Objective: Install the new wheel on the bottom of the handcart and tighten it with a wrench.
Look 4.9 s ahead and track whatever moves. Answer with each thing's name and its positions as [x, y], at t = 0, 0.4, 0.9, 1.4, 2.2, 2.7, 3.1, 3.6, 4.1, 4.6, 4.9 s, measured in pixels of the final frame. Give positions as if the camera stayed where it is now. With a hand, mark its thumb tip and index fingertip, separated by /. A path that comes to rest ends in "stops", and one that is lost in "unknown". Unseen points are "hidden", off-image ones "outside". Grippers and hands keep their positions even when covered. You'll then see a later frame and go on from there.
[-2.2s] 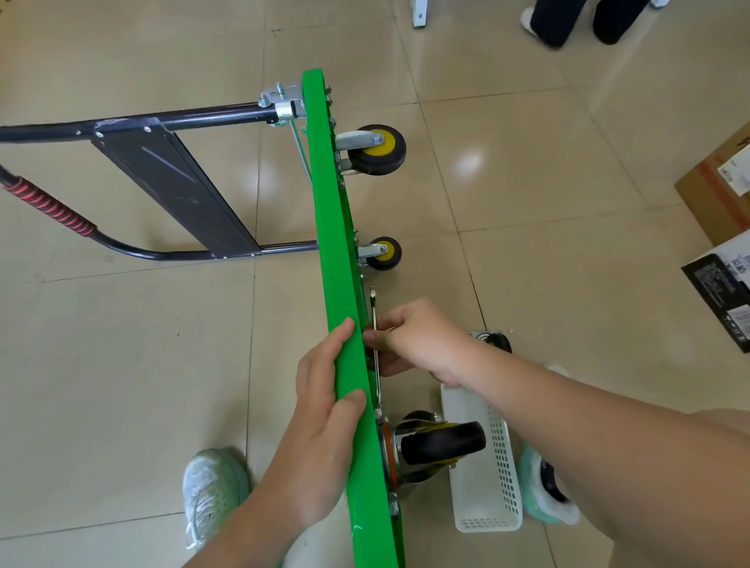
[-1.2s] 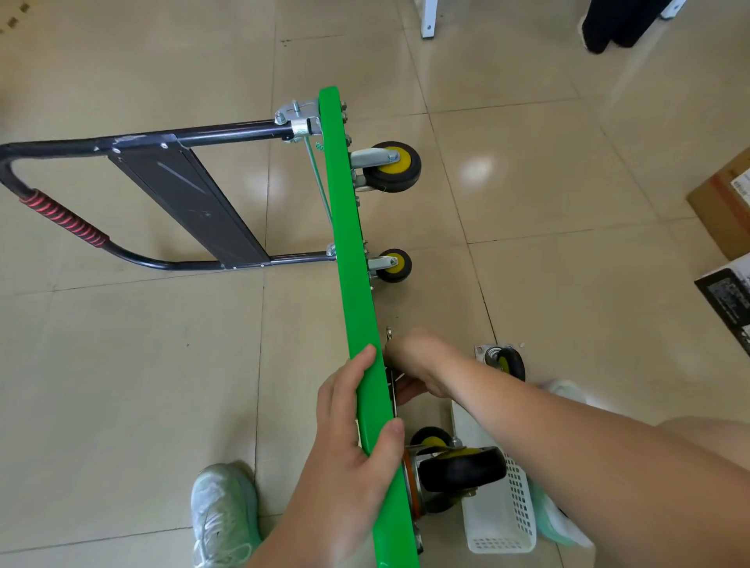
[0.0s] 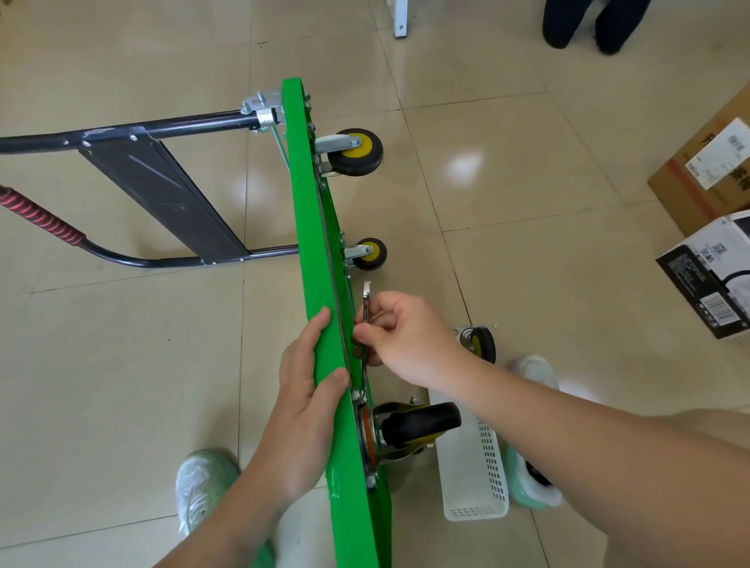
green handcart with black handle: [325, 293] [319, 279] [323, 280] [320, 285] [322, 284] [322, 292] [325, 295] [322, 297] [323, 301] [323, 316] [328, 323]
silver open-end wrench: [366, 331] [371, 342] [365, 329] [361, 336] [353, 327] [360, 325] [365, 332] [352, 355] [350, 348] [350, 349] [357, 358]
right hand: [350, 327]/[352, 323] [361, 325]/[360, 327] [350, 316]/[355, 307] [343, 335]/[344, 326] [338, 319]/[338, 328] [345, 309]/[344, 312] [344, 319]/[339, 317] [326, 351]/[320, 338] [326, 327]/[318, 325] [326, 327]/[324, 338] [333, 341]/[330, 349]

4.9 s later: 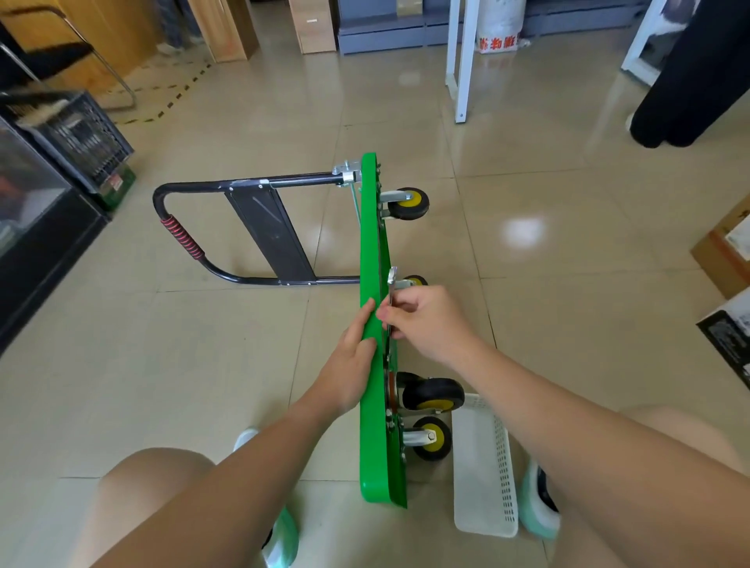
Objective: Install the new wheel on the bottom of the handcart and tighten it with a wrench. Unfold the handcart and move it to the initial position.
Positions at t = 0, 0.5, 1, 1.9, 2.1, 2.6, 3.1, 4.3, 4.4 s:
green handcart with black handle: [374, 305] [376, 307] [374, 299] [368, 330] [369, 327] [376, 301] [245, 92] stops
silver open-end wrench: [390, 316] [431, 333] [506, 390] [474, 458] [471, 455] [475, 442] [475, 442] hidden hidden
left hand: [371, 336]/[376, 296] [373, 343]/[364, 306] [386, 350]/[375, 312] [388, 355]/[378, 314] [386, 356]/[379, 314] [385, 354]/[385, 309] [328, 173]/[328, 184] unknown
right hand: [376, 308]/[374, 310] [423, 315]/[434, 327] [517, 389]/[513, 391] [479, 456]/[484, 460] [473, 455]/[479, 463] [488, 428]/[488, 424] [426, 160]/[430, 174] unknown

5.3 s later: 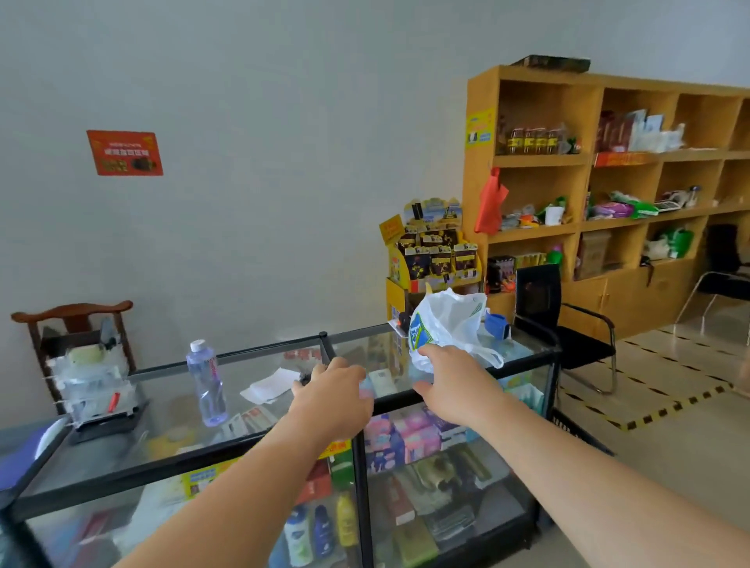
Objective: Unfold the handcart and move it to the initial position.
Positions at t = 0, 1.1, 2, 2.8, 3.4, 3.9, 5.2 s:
left hand: [366, 396]/[364, 375] outside outside unknown
right hand: [416, 380]/[420, 347] outside outside outside outside outside outside

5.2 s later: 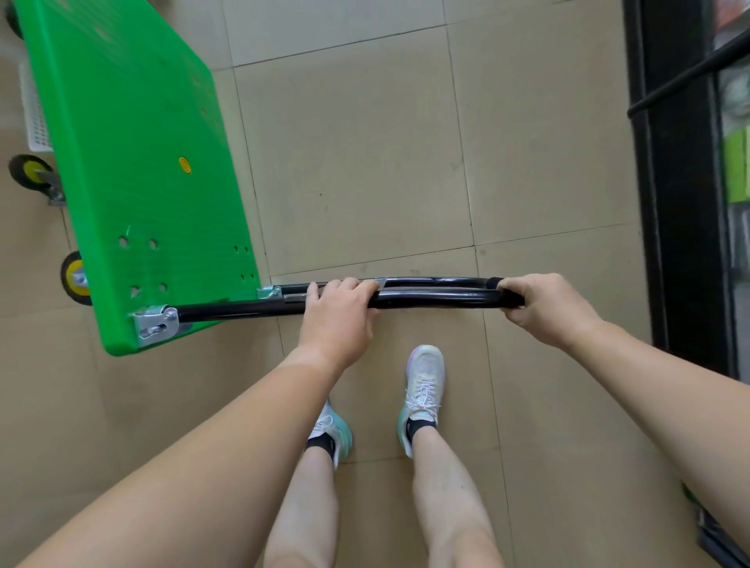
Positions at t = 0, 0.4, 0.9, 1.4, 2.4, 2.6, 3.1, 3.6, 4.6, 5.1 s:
green handcart with black handle: [170, 182] [134, 181] [94, 184] [72, 188] [113, 262] [114, 289] [11, 360] [26, 364] [105, 367] [138, 335]
left hand: [370, 304]/[373, 281] [367, 330]/[364, 312] [308, 389]/[317, 348] [241, 431]/[252, 381] [353, 554]/[356, 513] outside/[316, 555] outside outside outside outside
right hand: [509, 304]/[499, 299] [454, 336]/[454, 333] [365, 378]/[362, 357] [332, 422]/[321, 371] [509, 480]/[499, 508] [486, 515]/[468, 499] outside outside outside outside

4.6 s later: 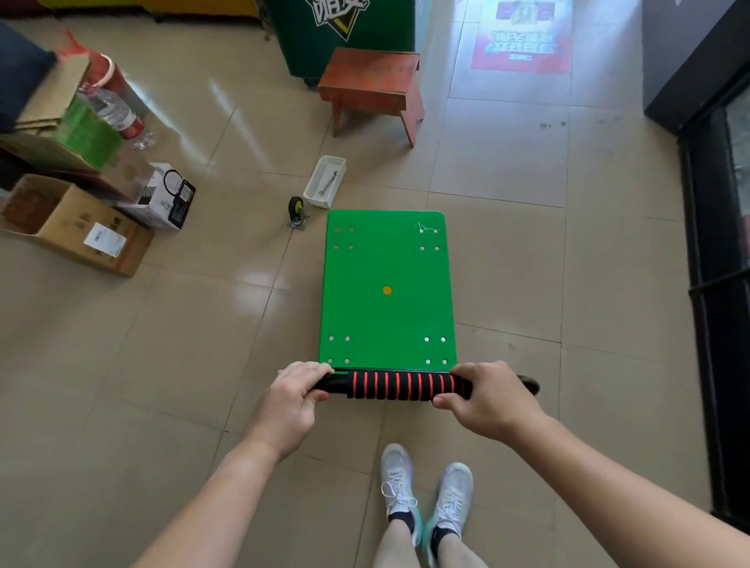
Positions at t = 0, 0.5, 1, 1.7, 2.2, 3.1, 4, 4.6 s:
green handcart with black handle: [387, 293] [402, 284] [397, 270] [371, 173] [375, 136] [378, 203] [376, 186] [373, 135]
left hand: [316, 397]/[328, 376] [303, 385]/[322, 361] [334, 371]/[344, 342] [330, 243]/[343, 229] [335, 181]/[342, 169] [327, 318]/[336, 294] [327, 274]/[337, 253] [333, 178]/[340, 167]
right hand: [432, 393]/[460, 396] [424, 386]/[424, 356] [435, 370]/[440, 362] [424, 237]/[427, 223] [418, 175]/[419, 170] [421, 312]/[423, 307] [423, 279]/[423, 265] [416, 173]/[417, 172]

